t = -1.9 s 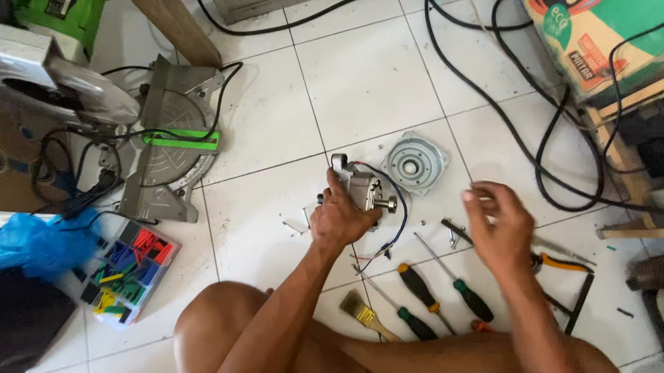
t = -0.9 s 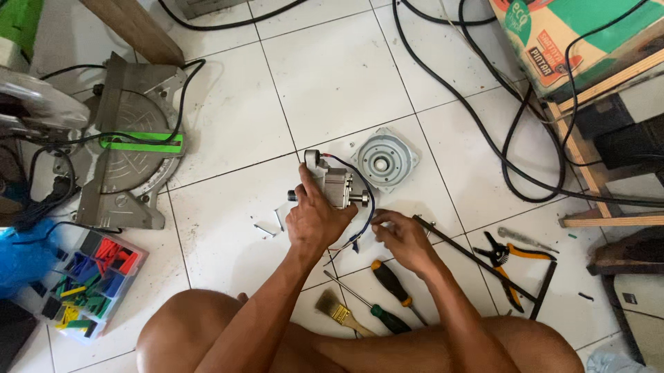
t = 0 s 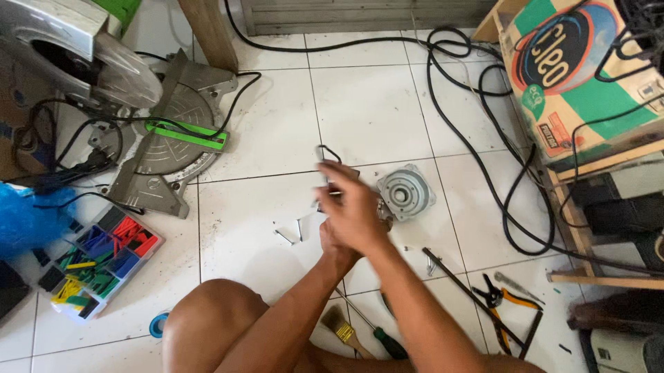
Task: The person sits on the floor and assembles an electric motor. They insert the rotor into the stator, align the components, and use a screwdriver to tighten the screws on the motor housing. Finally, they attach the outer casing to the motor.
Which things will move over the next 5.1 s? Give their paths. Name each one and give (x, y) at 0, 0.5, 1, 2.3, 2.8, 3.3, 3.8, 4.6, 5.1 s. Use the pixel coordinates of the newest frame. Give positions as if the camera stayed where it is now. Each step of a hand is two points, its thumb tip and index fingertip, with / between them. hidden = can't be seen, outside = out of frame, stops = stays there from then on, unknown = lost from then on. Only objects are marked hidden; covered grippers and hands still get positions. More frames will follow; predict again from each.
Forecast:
electric motor body with wires: (340, 186) (364, 208) (363, 221) (356, 208) stops
silver metal motor end cover: (404, 194) (404, 194) (404, 197) (422, 203) (418, 198) (416, 192) (417, 197) (421, 206) (448, 257)
left hand: (370, 234)/(347, 204) (381, 223)/(342, 189) (371, 187)/(333, 177) (406, 226)/(400, 189) (395, 225)/(390, 185) (393, 231)/(392, 193) (392, 227)/(392, 186) (397, 231)/(394, 191) (427, 266)/(430, 230)
right hand: (317, 201)/(317, 176) (404, 216)/(402, 211) (416, 211)/(426, 215) (442, 267)/(476, 242) (408, 265)/(426, 240) (383, 242)/(401, 204) (381, 227)/(403, 200) (513, 269)/(515, 245) (472, 305)/(459, 258)

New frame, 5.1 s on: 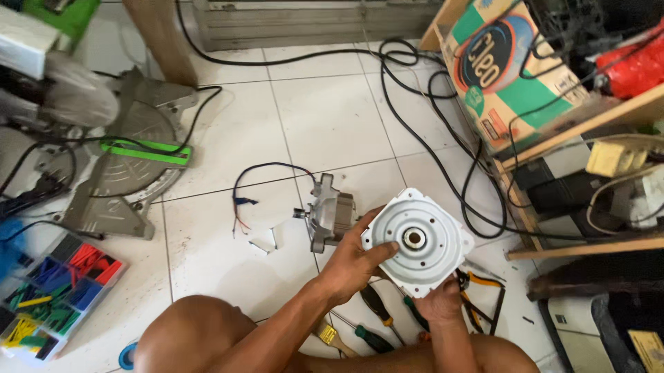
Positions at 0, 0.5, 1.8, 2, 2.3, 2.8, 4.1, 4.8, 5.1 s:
electric motor body with wires: (332, 213) (332, 213) (332, 213) (332, 213) (334, 217) (325, 215) stops
silver metal motor end cover: (417, 241) (438, 257) (456, 258) (460, 256) (457, 255) (448, 251) (366, 223) (359, 226) (360, 227)
left hand: (398, 249)/(398, 216) (425, 266)/(407, 228) (383, 244)/(387, 241) (356, 204)/(326, 185) (357, 188)/(315, 188) (333, 188)/(309, 189) (321, 187)/(307, 195) (339, 186)/(318, 189) (336, 187)/(318, 189)
right hand: (442, 283)/(427, 243) (471, 292)/(444, 246) (471, 290)/(448, 240) (471, 287)/(450, 239) (472, 284)/(453, 236) (464, 277)/(447, 234) (354, 257)/(376, 198) (349, 258)/(365, 203) (350, 258)/(366, 206)

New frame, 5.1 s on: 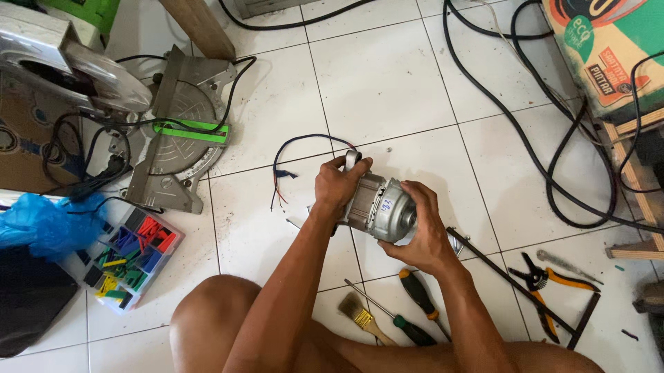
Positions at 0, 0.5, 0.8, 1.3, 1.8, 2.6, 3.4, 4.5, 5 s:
silver metal motor end cover: (394, 212) (390, 212) (389, 211) (418, 215) (513, 227) (525, 231) (519, 229) (511, 230) (425, 212)
right hand: (383, 247)/(402, 188) (379, 246)/(398, 188) (378, 243)/(397, 187) (402, 249)/(433, 188) (443, 258)/(484, 186) (553, 256)/(504, 173) (597, 234)/(516, 179) (579, 232)/(517, 186) (407, 249)/(443, 183)

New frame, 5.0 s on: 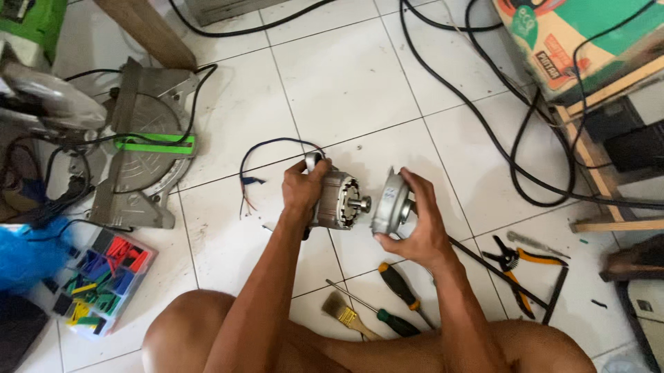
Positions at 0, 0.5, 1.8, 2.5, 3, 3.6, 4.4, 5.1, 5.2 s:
silver metal motor end cover: (392, 205) (360, 210) (359, 206) stops
right hand: (378, 242)/(407, 175) (355, 244)/(366, 184) (353, 241)/(362, 181) (353, 242)/(361, 181) (351, 242)/(360, 181) (349, 240)/(360, 180) (344, 238)/(359, 177) stops

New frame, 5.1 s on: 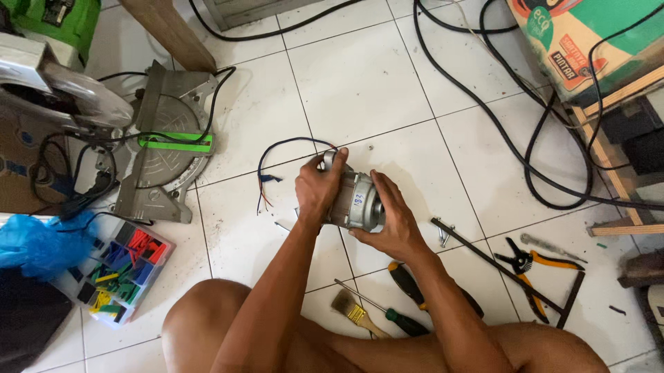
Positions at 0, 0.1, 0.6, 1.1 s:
electric motor body with wires: (341, 197) (340, 196) (344, 185) (337, 184)
left hand: (350, 154)/(332, 165) (349, 155)/(326, 162) (383, 225)/(320, 169) (365, 222)/(315, 166)
right hand: (353, 236)/(372, 177) (352, 237)/(373, 177) (353, 238)/(375, 177) (390, 200)/(384, 185)

